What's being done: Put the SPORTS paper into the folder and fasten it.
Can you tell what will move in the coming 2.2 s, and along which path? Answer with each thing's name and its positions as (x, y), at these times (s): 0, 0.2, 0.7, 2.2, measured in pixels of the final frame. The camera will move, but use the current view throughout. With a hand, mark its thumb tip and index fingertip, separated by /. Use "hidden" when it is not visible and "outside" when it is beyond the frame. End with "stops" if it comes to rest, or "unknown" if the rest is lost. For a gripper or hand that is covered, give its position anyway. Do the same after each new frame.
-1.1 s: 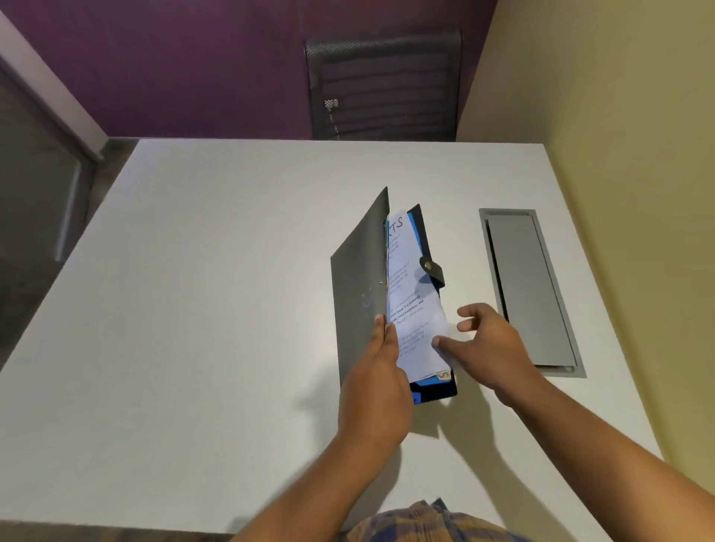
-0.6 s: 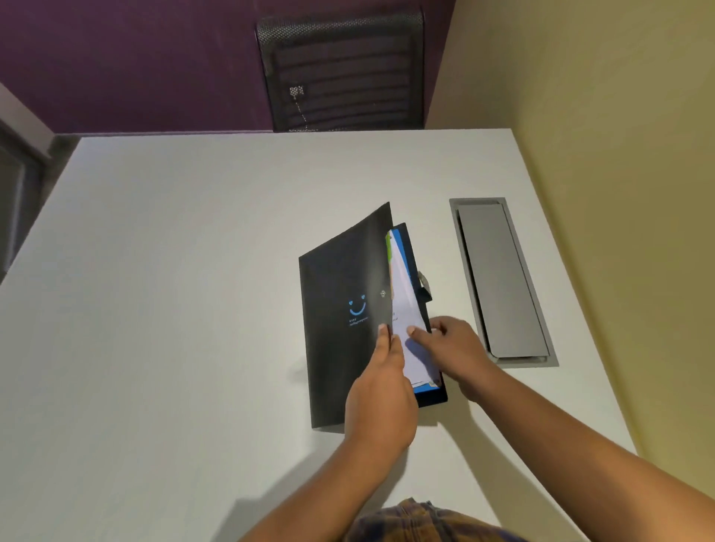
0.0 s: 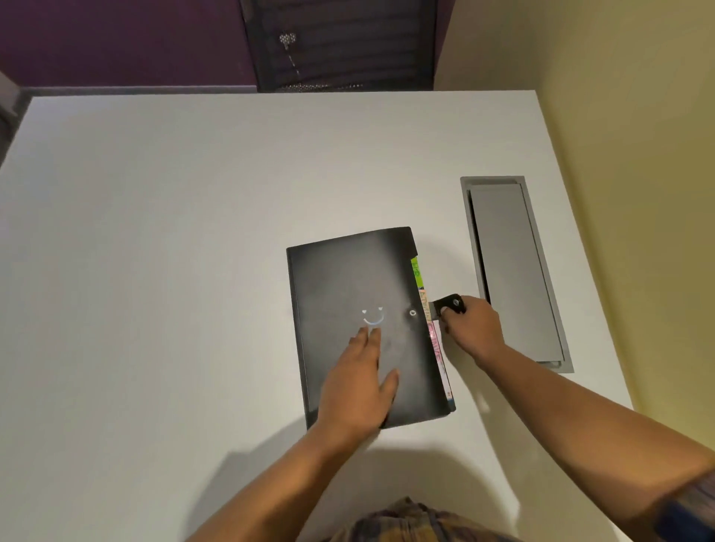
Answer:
left hand: (400, 364)/(377, 320) (372, 372)/(330, 313) (372, 379)/(335, 309) (339, 453)/(332, 398)
right hand: (446, 311)/(446, 322) (448, 321)/(438, 317) (418, 307)/(442, 321) (397, 448)/(413, 396)

